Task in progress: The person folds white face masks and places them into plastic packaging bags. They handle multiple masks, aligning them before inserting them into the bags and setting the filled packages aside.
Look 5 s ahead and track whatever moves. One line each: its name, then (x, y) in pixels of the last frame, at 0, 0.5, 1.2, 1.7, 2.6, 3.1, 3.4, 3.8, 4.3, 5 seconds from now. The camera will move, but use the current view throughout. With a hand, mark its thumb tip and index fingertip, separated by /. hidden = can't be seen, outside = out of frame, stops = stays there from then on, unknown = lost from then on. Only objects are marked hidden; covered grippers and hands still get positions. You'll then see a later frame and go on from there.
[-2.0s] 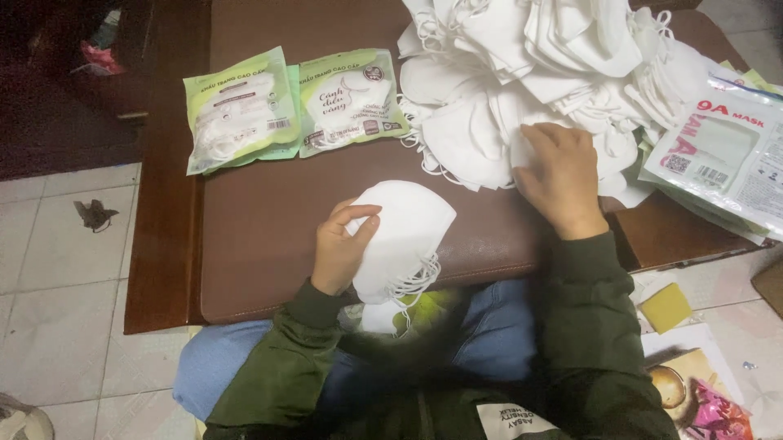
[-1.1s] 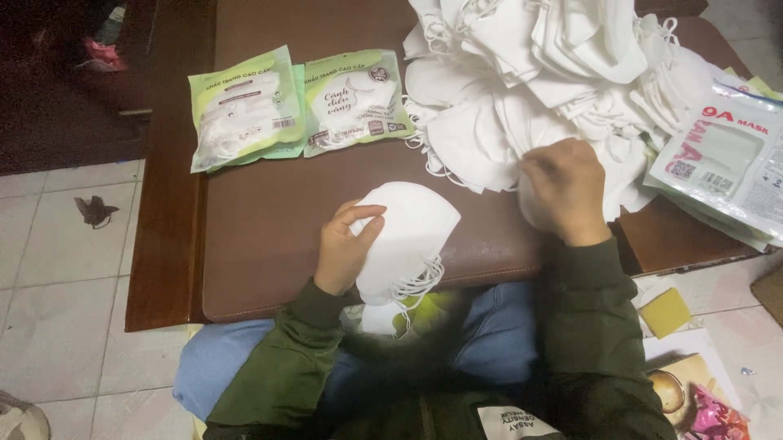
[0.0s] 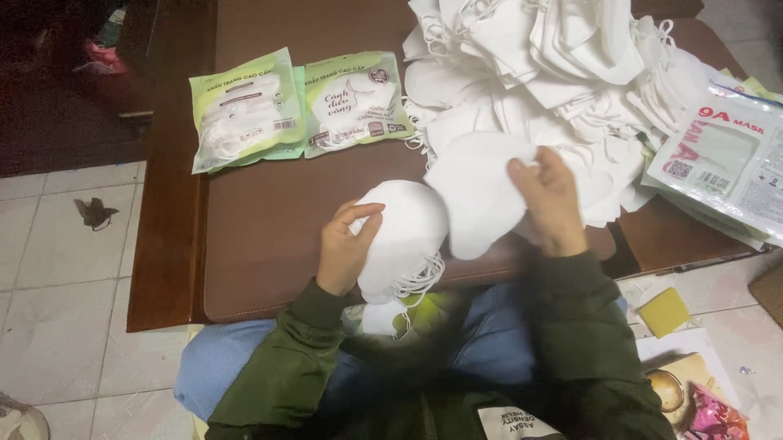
stack of white face masks: (403, 236) (401, 242) (404, 230) (387, 234) (375, 234) (390, 250) (400, 264) (394, 267) (394, 268) (362, 213)
white face mask: (481, 189) (404, 218) hidden hidden hidden hidden hidden hidden hidden hidden
white face mask: (465, 125) (465, 125) (489, 183) (405, 222) hidden hidden hidden hidden hidden hidden
left hand: (378, 215)/(382, 208) (382, 219)/(363, 190) (380, 215)/(381, 205) (367, 216)/(346, 195) (369, 260)/(354, 214) (385, 244)/(375, 210) (392, 249)/(387, 211) (394, 254)/(395, 225) (395, 255)/(391, 214) (348, 198)/(369, 180)
right hand: (507, 162)/(511, 152) (485, 191)/(490, 156) (539, 137)/(539, 129) (437, 205)/(416, 178) (413, 243)/(418, 187) (410, 243)/(411, 191) (406, 239)/(407, 185) (407, 239)/(404, 194) (410, 240)/(400, 197) (413, 220)/(400, 205)

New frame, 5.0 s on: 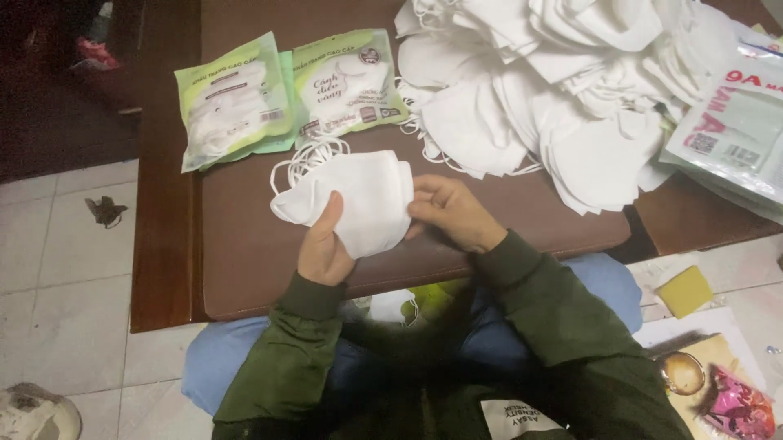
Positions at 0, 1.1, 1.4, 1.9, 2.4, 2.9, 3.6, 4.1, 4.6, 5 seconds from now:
right hand: (406, 208)/(393, 192) (408, 203)/(399, 182) (410, 204)/(391, 194) (409, 201)/(390, 195) (412, 197)/(393, 196) (411, 199)/(398, 185) (411, 196)/(394, 186) (413, 196)/(401, 175) (408, 203)/(404, 162) (412, 204)/(411, 163)

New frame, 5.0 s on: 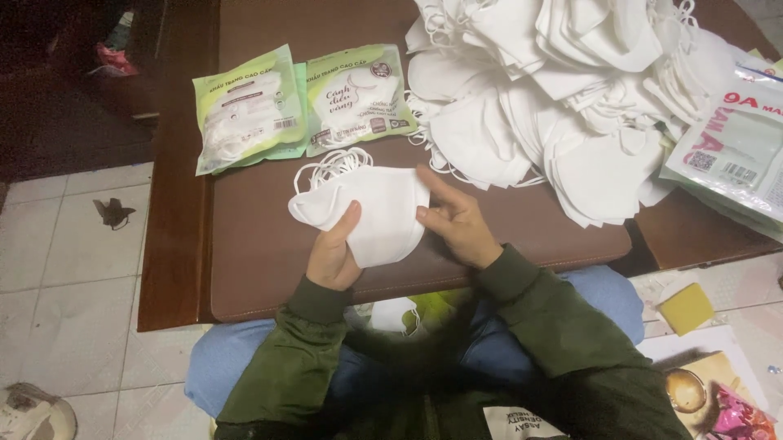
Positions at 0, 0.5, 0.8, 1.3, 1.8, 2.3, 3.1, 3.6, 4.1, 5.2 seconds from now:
stack of white face masks: (366, 214) (366, 214) (366, 214) (366, 215) (366, 214) (367, 215) (368, 215) (359, 201) (356, 205) (418, 182)
white 9A MASK plastic bag: (735, 142) (735, 142) (735, 142) (735, 142) (735, 142) (735, 142) (735, 142) (735, 142) outside (345, 183)
left hand: (359, 199)/(372, 178) (359, 201)/(370, 181) (360, 201)/(371, 181) (361, 201)/(371, 181) (361, 201)/(371, 180) (362, 202)/(372, 181) (410, 211)/(362, 182) (383, 218)/(358, 177) (381, 220)/(358, 181) (389, 234)/(369, 202)
right hand: (420, 211)/(420, 171) (423, 206)/(409, 190) (420, 208)/(408, 189) (417, 206)/(413, 167) (419, 209)/(408, 187) (421, 207)/(410, 180) (410, 211)/(416, 176) (713, 209)/(771, 167) outside (431, 194)/(443, 185)

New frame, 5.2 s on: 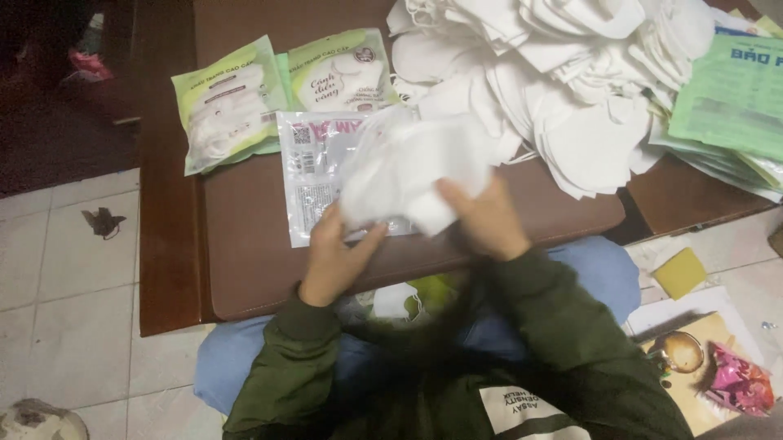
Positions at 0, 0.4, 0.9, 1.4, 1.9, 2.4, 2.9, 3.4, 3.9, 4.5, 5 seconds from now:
stack of white face masks: (416, 171) (497, 152) (454, 168) (453, 187) (405, 206) (397, 212) (410, 204) (416, 204) (414, 241) (402, 220) (376, 203)
white 9A MASK plastic bag: (343, 177) (354, 179) (350, 202) (336, 210) (337, 202) (322, 214) (323, 213) (320, 212) (330, 205) (339, 202) (351, 198)
left hand: (390, 225)/(367, 195) (419, 188)/(393, 158) (395, 215)/(397, 214) (399, 215)/(387, 213) (393, 221)/(369, 218) (360, 227)/(364, 233) (366, 239)/(368, 253) (372, 241)/(371, 255) (367, 239)/(370, 246) (396, 243)/(394, 259) (392, 239)/(390, 256)
right hand: (430, 182)/(440, 171) (512, 169)/(519, 154) (470, 181)/(477, 169) (474, 203)/(475, 178) (419, 207)/(430, 180) (404, 234)/(382, 208) (376, 248)/(378, 220) (364, 241)/(362, 204) (437, 243)/(476, 165) (421, 222)/(422, 202) (403, 242)/(399, 237)

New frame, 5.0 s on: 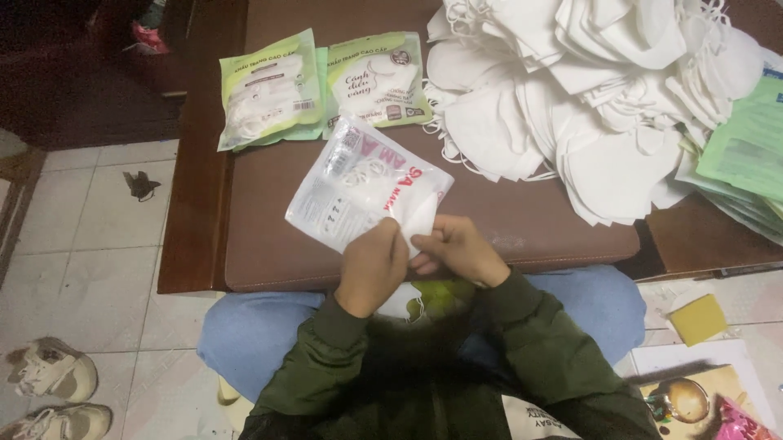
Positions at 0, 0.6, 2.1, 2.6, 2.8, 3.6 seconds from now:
white 9A MASK plastic bag: (367, 191) (365, 237) (394, 133) (378, 76) stops
left hand: (400, 235)/(395, 252) (396, 219)/(390, 207) (284, 161)/(281, 148) (288, 164)/(285, 152) (305, 168)/(301, 155) (365, 186)/(364, 180)
right hand: (410, 240)/(408, 235) (416, 239)/(400, 212) (401, 140)/(426, 134) (390, 75)/(424, 50) (409, 117)/(414, 81) (587, 182)/(589, 138)

